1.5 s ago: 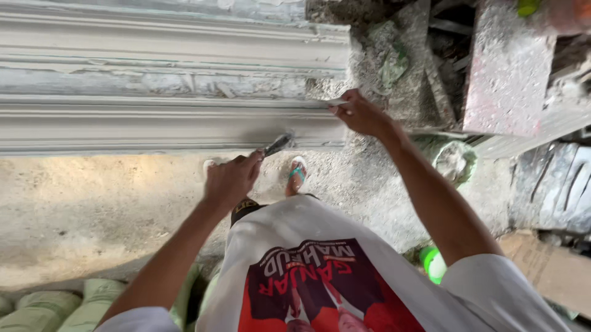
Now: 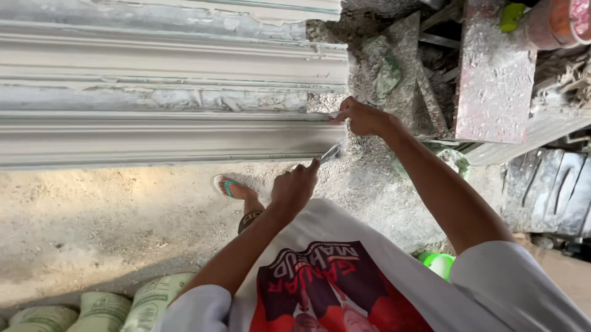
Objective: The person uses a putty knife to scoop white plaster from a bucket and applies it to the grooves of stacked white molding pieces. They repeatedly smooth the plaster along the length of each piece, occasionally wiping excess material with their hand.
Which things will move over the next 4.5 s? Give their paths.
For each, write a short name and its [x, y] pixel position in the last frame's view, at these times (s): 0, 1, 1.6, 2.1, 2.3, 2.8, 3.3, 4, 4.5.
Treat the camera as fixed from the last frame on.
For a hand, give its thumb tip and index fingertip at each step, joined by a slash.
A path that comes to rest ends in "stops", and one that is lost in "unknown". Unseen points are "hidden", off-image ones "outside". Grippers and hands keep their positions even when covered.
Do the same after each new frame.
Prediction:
metal putty knife with purple handle: [325, 157] [234, 163] [223, 158] [162, 163] [79, 161] outside outside outside outside
left hand: [312, 179]/[316, 164] [261, 183]/[236, 173] [253, 170]/[232, 162] [193, 173]/[171, 167] [110, 173]/[89, 163] outside outside outside outside
right hand: [353, 123]/[334, 124] [279, 133]/[265, 124] [253, 152]/[235, 130] [252, 155]/[237, 130] [252, 154]/[237, 130] [150, 150]/[125, 128] [35, 156]/[27, 126] outside outside

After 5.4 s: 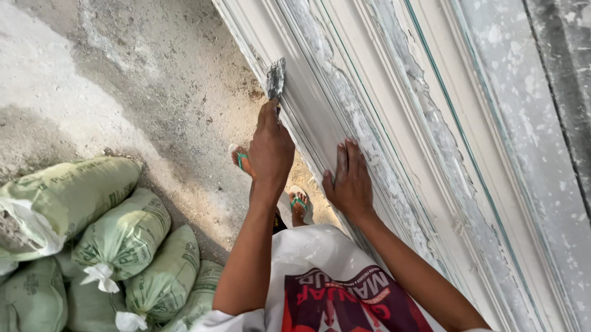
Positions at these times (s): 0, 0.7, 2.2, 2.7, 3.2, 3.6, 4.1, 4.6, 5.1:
metal putty knife with purple handle: [275, 89] [247, 56] outside outside outside outside outside outside outside
left hand: [279, 126]/[275, 102] [254, 105]/[248, 69] outside outside outside outside outside outside outside
right hand: [327, 172]/[339, 145] [321, 172]/[333, 145] [326, 170]/[341, 150] [302, 106]/[312, 83] outside outside outside outside outside

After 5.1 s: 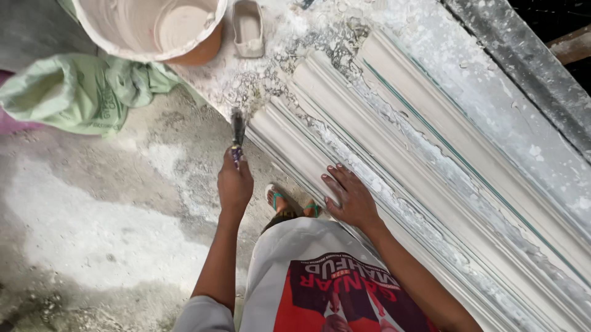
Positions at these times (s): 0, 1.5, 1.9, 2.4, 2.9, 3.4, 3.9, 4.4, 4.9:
metal putty knife with purple handle: [237, 137] [294, 79] [282, 81] [293, 76] [295, 72] [297, 67] [312, 77] [336, 93] [363, 112]
left hand: [242, 159]/[233, 147] [280, 95]/[284, 86] [266, 91]/[271, 84] [273, 92]/[281, 79] [291, 84]/[301, 73] [271, 82]/[288, 63] [300, 77]/[301, 71] [294, 51]/[304, 50] [303, 45]/[308, 44]
right hand: [325, 198]/[321, 177] [283, 39]/[285, 58] [321, 50]/[309, 63] [315, 62]/[320, 73] [319, 52]/[327, 46] [322, 69]/[323, 80] [324, 58]/[323, 69] [322, 64]/[322, 73] [327, 75]/[330, 63]

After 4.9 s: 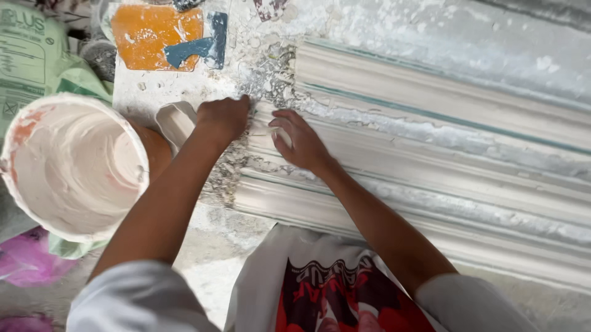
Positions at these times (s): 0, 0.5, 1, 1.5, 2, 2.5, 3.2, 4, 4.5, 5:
metal putty knife with purple handle: [331, 141] [369, 149] [393, 145] [351, 122] [349, 144] [415, 152] outside outside outside outside
left hand: [238, 114]/[243, 102] [347, 164]/[328, 145] [373, 151]/[373, 141] [332, 134]/[318, 113] [333, 146]/[341, 139] [406, 147]/[413, 145] outside outside outside outside
right hand: [275, 135]/[270, 122] [387, 172]/[378, 151] [407, 153]/[398, 143] [364, 142]/[367, 123] [468, 208]/[470, 218] [519, 219]/[541, 212] [579, 255]/outside outside outside outside

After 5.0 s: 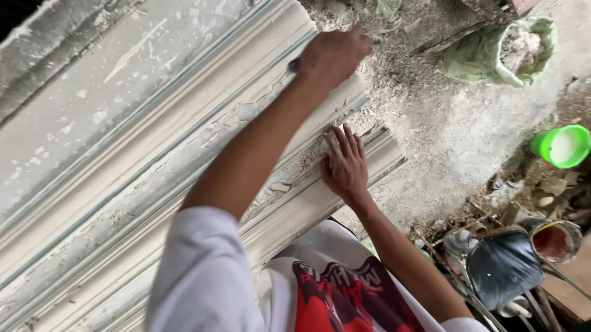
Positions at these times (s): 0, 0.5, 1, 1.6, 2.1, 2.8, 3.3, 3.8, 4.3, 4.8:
metal putty knife with purple handle: [328, 57] [232, 223] [200, 231] [231, 209] [278, 177] [295, 157] [331, 126] [332, 132] [302, 202] [222, 224]
left hand: [343, 53]/[353, 49] [229, 244]/[225, 224] [196, 263]/[200, 248] [230, 239]/[233, 226] [276, 205]/[278, 191] [296, 187]/[296, 175] [332, 156]/[330, 143] [333, 160]/[333, 144] [320, 219]/[297, 210] [265, 212]/[233, 223]
right hand: [323, 157]/[324, 133] [324, 160]/[322, 136] [336, 157]/[338, 140] [336, 160]/[339, 149] [339, 161]/[338, 156] [387, 117]/[382, 108] [386, 115]/[377, 107] [386, 119]/[380, 108] [391, 92]/[390, 82] [250, 167]/[236, 163]

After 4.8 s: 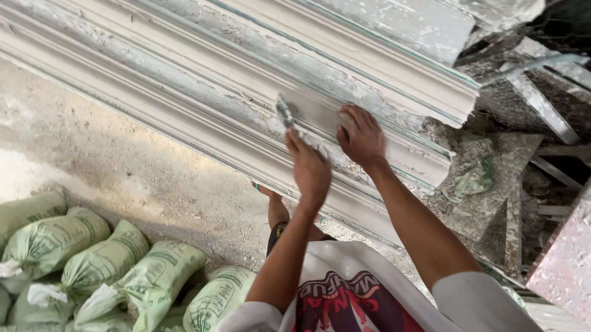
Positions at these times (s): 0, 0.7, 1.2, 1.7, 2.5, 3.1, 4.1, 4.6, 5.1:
metal putty knife with purple handle: [287, 120] [212, 76] [176, 61] [194, 76] [129, 42] [101, 21] outside outside outside
left hand: [315, 152]/[290, 130] [237, 102]/[217, 85] [201, 96]/[181, 73] [212, 117]/[195, 86] [148, 62]/[134, 50] [122, 47]/[106, 31] outside outside outside
right hand: [337, 125]/[337, 111] [345, 126]/[341, 113] [296, 89]/[288, 81] [227, 64]/[223, 56] [229, 71]/[227, 57] [231, 72]/[228, 57] [229, 67]/[236, 59] [226, 62]/[229, 29] outside

